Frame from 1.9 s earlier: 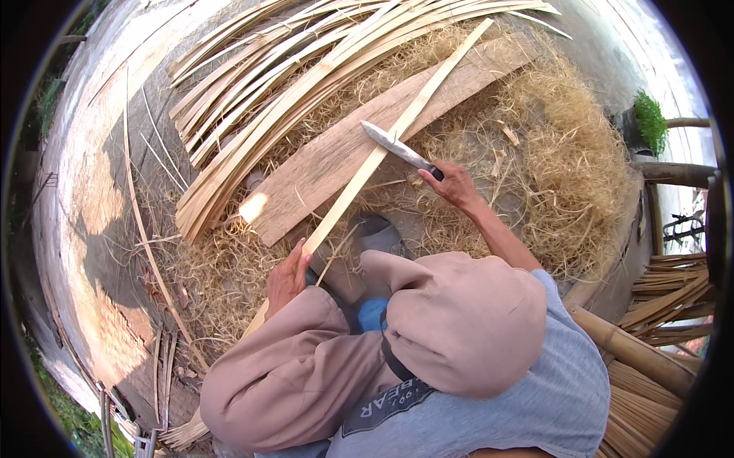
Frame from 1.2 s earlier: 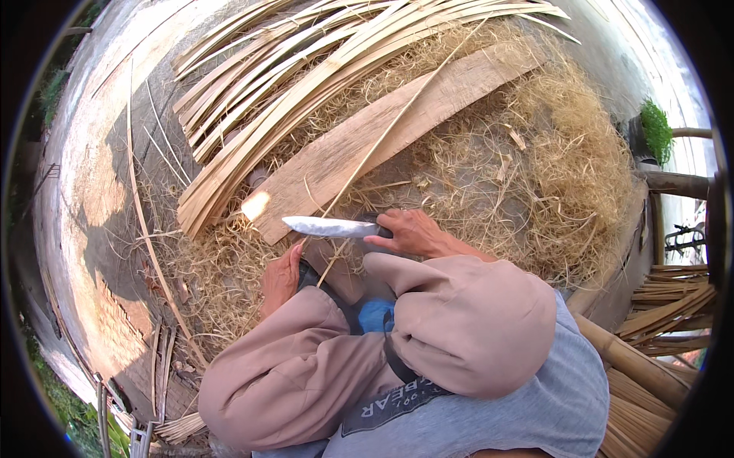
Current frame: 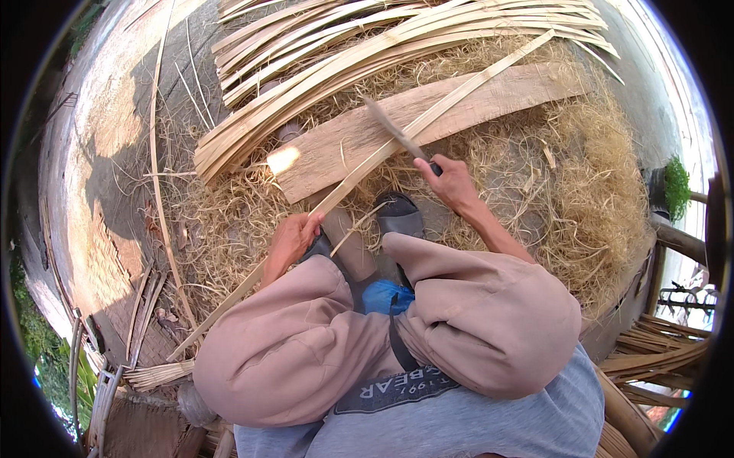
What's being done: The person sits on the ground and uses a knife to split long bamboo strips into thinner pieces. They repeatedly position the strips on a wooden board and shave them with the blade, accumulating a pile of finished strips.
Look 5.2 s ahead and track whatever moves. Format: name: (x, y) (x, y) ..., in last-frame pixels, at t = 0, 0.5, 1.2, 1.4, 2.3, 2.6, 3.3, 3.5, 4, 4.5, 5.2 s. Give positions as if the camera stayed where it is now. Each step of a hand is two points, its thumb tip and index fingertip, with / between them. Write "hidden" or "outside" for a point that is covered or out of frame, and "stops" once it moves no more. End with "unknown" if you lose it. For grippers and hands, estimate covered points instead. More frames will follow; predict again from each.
black-handled knife: (406, 140) (471, 115) (468, 107) (477, 107) (388, 169) (506, 109) (352, 211) (472, 131) (466, 130) (462, 126) (504, 104)
long flat bamboo strip: (344, 189) (339, 187) (337, 193) (329, 200) (345, 182) (339, 185) (344, 186) (342, 187) (341, 190) (342, 188) (330, 189)
left hand: (311, 225)/(304, 245) (314, 218)/(307, 237) (303, 238)/(295, 225) (282, 264)/(272, 248) (283, 246)/(284, 234) (268, 265)/(264, 249) (324, 215)/(315, 203) (325, 217)/(315, 205) (331, 216)/(320, 202) (317, 226)/(309, 214) (251, 280)/(246, 266)
right hand: (409, 168)/(427, 180) (451, 134)/(464, 151) (464, 119)/(480, 139) (473, 111)/(481, 137) (421, 171)/(440, 178) (494, 116)/(500, 142) (392, 215)/(409, 209) (465, 149)/(474, 169) (452, 155)/(461, 174) (456, 149)/(465, 170) (502, 114)/(512, 136)

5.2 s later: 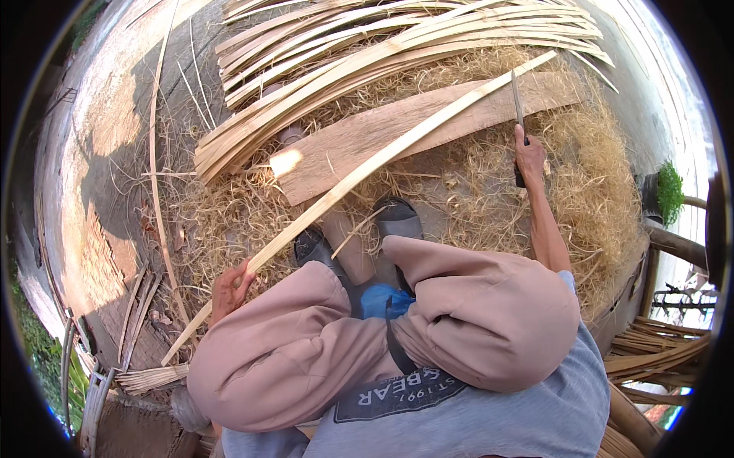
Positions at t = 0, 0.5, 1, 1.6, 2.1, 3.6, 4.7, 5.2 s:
black-handled knife: (520, 120) (488, 129) (487, 130) (447, 130) (436, 138) (504, 135) (512, 134) (399, 175)
long flat bamboo strip: (343, 187) (312, 207) (320, 204) (355, 180) (345, 190) (323, 203) (318, 204) (327, 204)
left hand: (254, 270)/(251, 256) (276, 238)/(289, 238) (239, 256)/(248, 251) (304, 226)/(288, 240) (255, 280)/(248, 285) (261, 256)/(262, 240) (251, 266)/(247, 248) (324, 212)/(313, 225)
right hand: (517, 129)/(524, 151) (487, 133)/(493, 160) (485, 133)/(491, 161) (441, 165)/(455, 177) (465, 146)/(478, 166) (487, 141)/(493, 166) (501, 143)/(508, 164) (419, 195)/(434, 202)

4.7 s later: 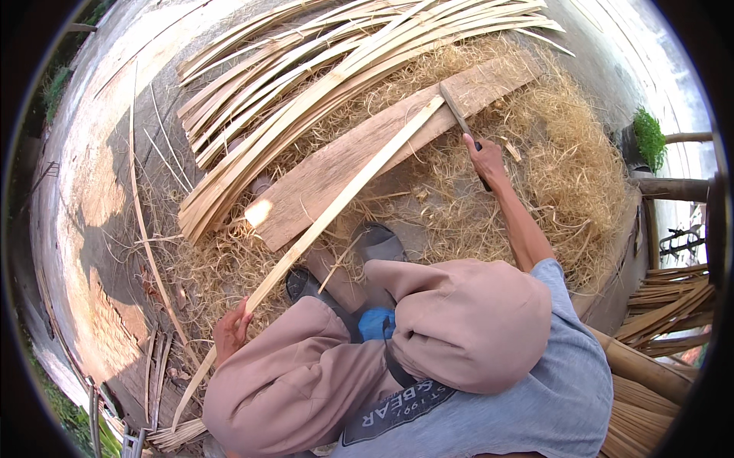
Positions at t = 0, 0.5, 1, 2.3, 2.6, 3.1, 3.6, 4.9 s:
black-handled knife: (466, 129) (363, 203) (398, 149) (437, 142) (369, 208) (408, 172) (476, 136) (435, 143)
left hand: (250, 318)/(243, 301) (303, 255)/(297, 269) (303, 260)/(296, 270) (311, 258)/(304, 244) (311, 250)/(305, 235) (304, 246)/(303, 239) (305, 244)/(305, 240) (267, 305)/(256, 289)
right hand: (457, 142)/(470, 160) (386, 217)/(404, 219) (418, 171)/(438, 179) (428, 155)/(440, 173) (399, 216)/(415, 217) (429, 186)/(440, 198) (469, 144)/(470, 166) (431, 149)/(438, 161)

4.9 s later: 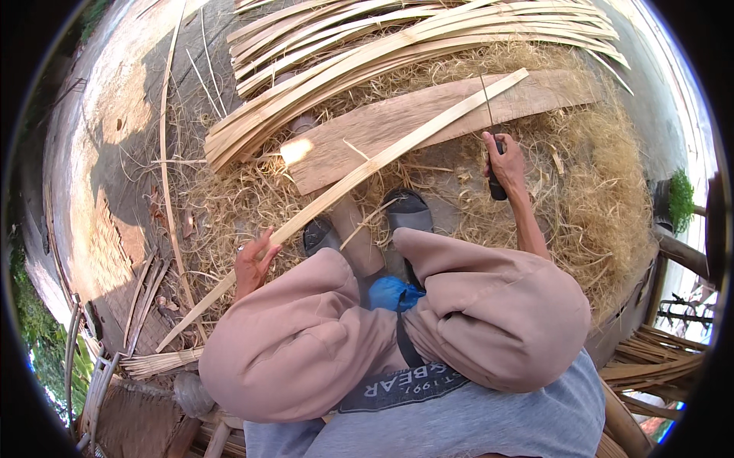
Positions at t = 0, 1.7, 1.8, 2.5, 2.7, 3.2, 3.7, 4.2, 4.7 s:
black-handled knife: (492, 131) (479, 133) (478, 131) (429, 152) (497, 131) (500, 100) (488, 128) (424, 155) (495, 127)
long flat bamboo strip: (320, 204) (347, 192) (349, 191) (351, 182) (350, 189) (348, 187) (353, 212) (345, 200) (330, 206)
left hand: (278, 249)/(270, 230) (345, 207)/(332, 192) (347, 206)/(334, 190) (351, 198)/(339, 182) (349, 203)/(336, 189) (332, 215)/(321, 196) (343, 223)/(337, 198) (341, 215)/(332, 197) (298, 240)/(291, 225)
right hand: (488, 134)/(490, 149) (470, 155)/(487, 129) (469, 159)/(487, 132) (451, 190)/(464, 184) (474, 163)/(486, 164) (499, 131)/(510, 140) (476, 149)/(485, 153) (457, 180)/(467, 177) (486, 159)/(497, 161)

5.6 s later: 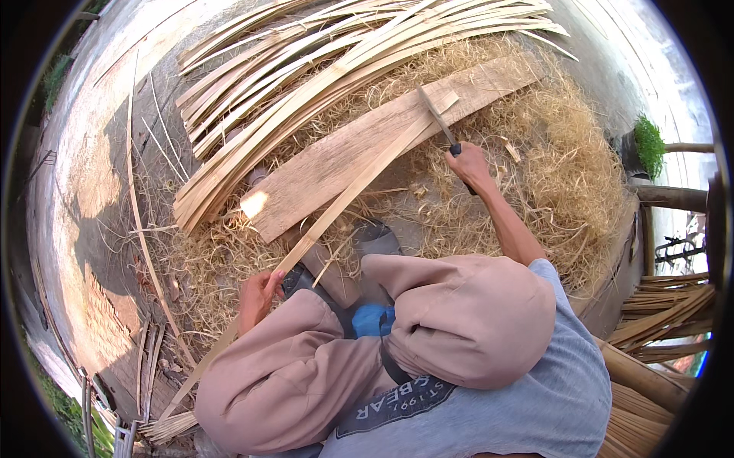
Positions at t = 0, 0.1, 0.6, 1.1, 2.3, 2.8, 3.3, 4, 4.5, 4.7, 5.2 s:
black-handled knife: (446, 132) (373, 167) (456, 116) (456, 114) (396, 151) (403, 127) (346, 208) (443, 117) (319, 227) (397, 139) (405, 139)
long flat bamboo strip: (298, 251) (297, 251) (293, 250) (276, 277) (293, 254) (294, 248) (286, 254) (281, 262) (298, 236) (290, 244) (278, 262)
left hand: (280, 269)/(278, 286) (288, 264)/(279, 279) (292, 256)/(282, 269) (266, 290)/(263, 305) (296, 264)/(287, 251) (293, 253)/(292, 250) (281, 266)/(277, 259) (274, 279)/(272, 271) (307, 240)/(293, 253) (304, 241)/(291, 255) (275, 277)/(265, 286)
right hand: (440, 160)/(451, 164) (399, 199)/(411, 196) (447, 145)/(457, 150) (458, 137)/(468, 145) (406, 187)/(418, 185) (427, 158)/(439, 157) (392, 218)/(400, 208) (447, 152)/(457, 153) (366, 241)/(375, 227) (421, 177)/(433, 175) (421, 176)/(432, 177)

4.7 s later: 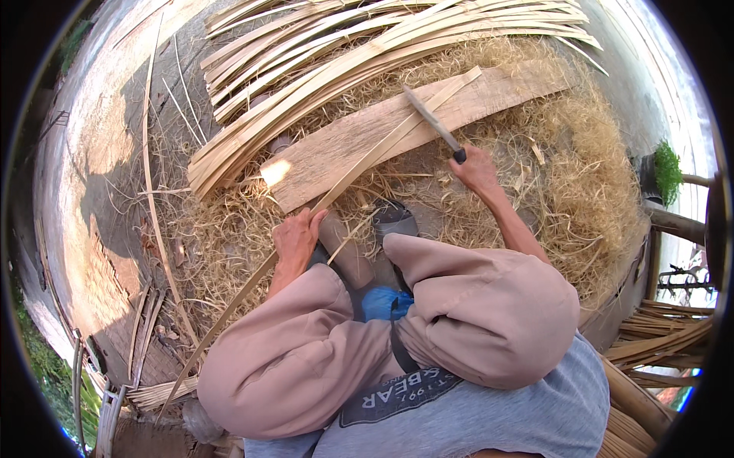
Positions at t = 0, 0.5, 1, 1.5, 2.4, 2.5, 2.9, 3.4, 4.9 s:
black-handled knife: (437, 125) (445, 126) (497, 125) (483, 108) (374, 186) (426, 127) (508, 106) (488, 139) (488, 139)
long flat bamboo strip: (312, 214) (297, 230) (295, 233) (301, 231) (314, 216) (307, 221) (285, 237) (185, 300) (180, 306)
left hand: (327, 213)/(311, 225) (292, 246)/(279, 254) (280, 261)/(269, 275) (269, 271)/(266, 284) (308, 227)/(298, 237) (307, 226)/(297, 236) (242, 281)/(239, 296) (148, 317)/(151, 319) (204, 300)/(215, 287)
right hand: (453, 167)/(465, 167) (454, 165)/(464, 168) (484, 150)/(493, 157) (482, 134)/(493, 140) (420, 200)/(431, 192) (450, 166)/(461, 166) (500, 116)/(521, 121) (362, 186)/(388, 179) (354, 227)/(369, 228)

